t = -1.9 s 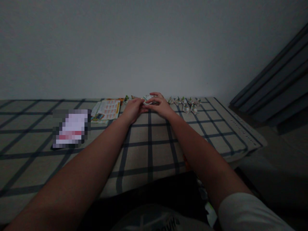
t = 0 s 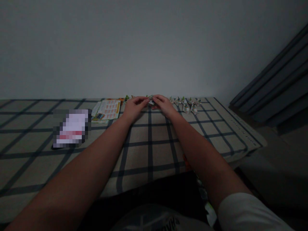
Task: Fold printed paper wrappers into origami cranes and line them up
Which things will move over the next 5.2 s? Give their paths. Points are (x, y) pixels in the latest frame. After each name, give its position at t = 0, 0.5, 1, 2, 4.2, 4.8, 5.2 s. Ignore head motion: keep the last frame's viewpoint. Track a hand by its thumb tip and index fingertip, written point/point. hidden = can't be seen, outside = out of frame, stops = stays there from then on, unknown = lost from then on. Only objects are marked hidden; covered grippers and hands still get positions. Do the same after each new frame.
right hand: (151, 97)/(150, 98) (150, 97)/(151, 99) (150, 100)/(150, 100) (148, 102)/(148, 100) (148, 100)/(151, 106) (150, 98)/(153, 104) (150, 98)/(151, 102)

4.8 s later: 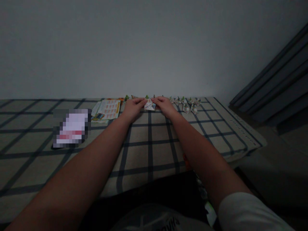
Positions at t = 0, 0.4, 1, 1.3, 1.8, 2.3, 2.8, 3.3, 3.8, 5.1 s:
folded printed paper: (150, 105) (151, 106) (151, 100) (151, 98) (149, 96) (149, 96) (148, 100) (146, 100) (145, 100) (148, 101)
left hand: (148, 100)/(148, 101) (148, 102)/(147, 104) (149, 101)/(147, 101) (148, 100)/(146, 102) (147, 99)/(145, 101) (147, 99)/(147, 100) (144, 98)/(143, 93) (146, 101)/(144, 94) (146, 103)/(144, 95) (147, 100)/(145, 98)
right hand: (149, 98)/(153, 104) (150, 98)/(151, 101) (151, 95)/(151, 100) (149, 100)/(152, 105) (148, 101)/(151, 106) (150, 98)/(150, 99) (152, 103)/(148, 100) (148, 104)/(147, 104) (147, 106)/(147, 105) (149, 99)/(151, 101)

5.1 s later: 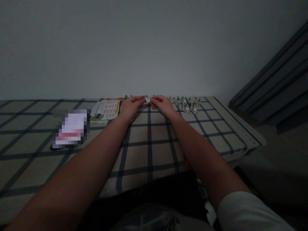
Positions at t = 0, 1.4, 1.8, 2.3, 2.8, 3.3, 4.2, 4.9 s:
left hand: (147, 100)/(145, 98) (149, 101)/(148, 101) (149, 100)/(147, 100) (147, 99)/(146, 100) (146, 99)/(145, 102) (145, 100)/(144, 101) (151, 104)/(150, 103) (152, 103)/(150, 104)

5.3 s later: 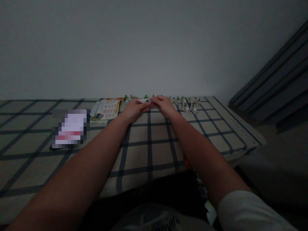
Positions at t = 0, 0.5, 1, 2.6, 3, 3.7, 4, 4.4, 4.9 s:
left hand: (152, 104)/(150, 103) (146, 96)/(144, 100) (146, 96)/(145, 100) (148, 99)/(147, 103) (145, 97)/(145, 106) (147, 100)/(149, 102) (147, 99)/(146, 98) (149, 100)/(149, 100) (148, 102)/(147, 100)

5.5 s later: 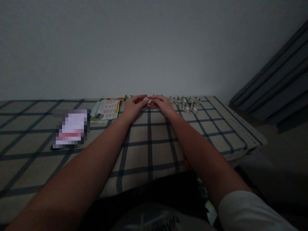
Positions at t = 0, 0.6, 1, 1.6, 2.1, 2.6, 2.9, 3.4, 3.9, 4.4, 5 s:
left hand: (149, 101)/(147, 96) (149, 101)/(147, 100) (147, 100)/(146, 99) (148, 102)/(146, 97) (149, 102)/(146, 100) (149, 102)/(148, 102) (149, 101)/(148, 102) (149, 99)/(148, 101) (151, 102)/(149, 104) (151, 105)/(149, 107) (151, 104)/(151, 105)
right hand: (151, 100)/(148, 98) (148, 103)/(150, 106) (146, 102)/(150, 105) (148, 102)/(150, 107) (148, 104)/(151, 108) (149, 104)/(152, 109) (149, 104)/(152, 108) (149, 99)/(151, 101) stops

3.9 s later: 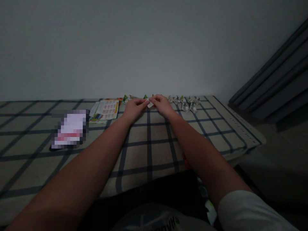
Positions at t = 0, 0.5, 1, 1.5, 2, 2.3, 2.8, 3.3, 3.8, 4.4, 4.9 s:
folded printed paper: (150, 103) (150, 101) (151, 101) (149, 103) (147, 99) stops
left hand: (150, 102)/(149, 104) (150, 105)/(149, 107) (150, 104)/(150, 105) (149, 101)/(148, 101) (143, 94)/(140, 96) (141, 92)/(137, 95) (146, 97)/(141, 94) unknown
right hand: (148, 98)/(151, 101) (149, 95)/(153, 103) (150, 95)/(151, 101) (148, 100)/(148, 102) (151, 94)/(152, 97) (153, 93)/(153, 96) (152, 94)/(154, 96) (147, 99)/(149, 101) stops

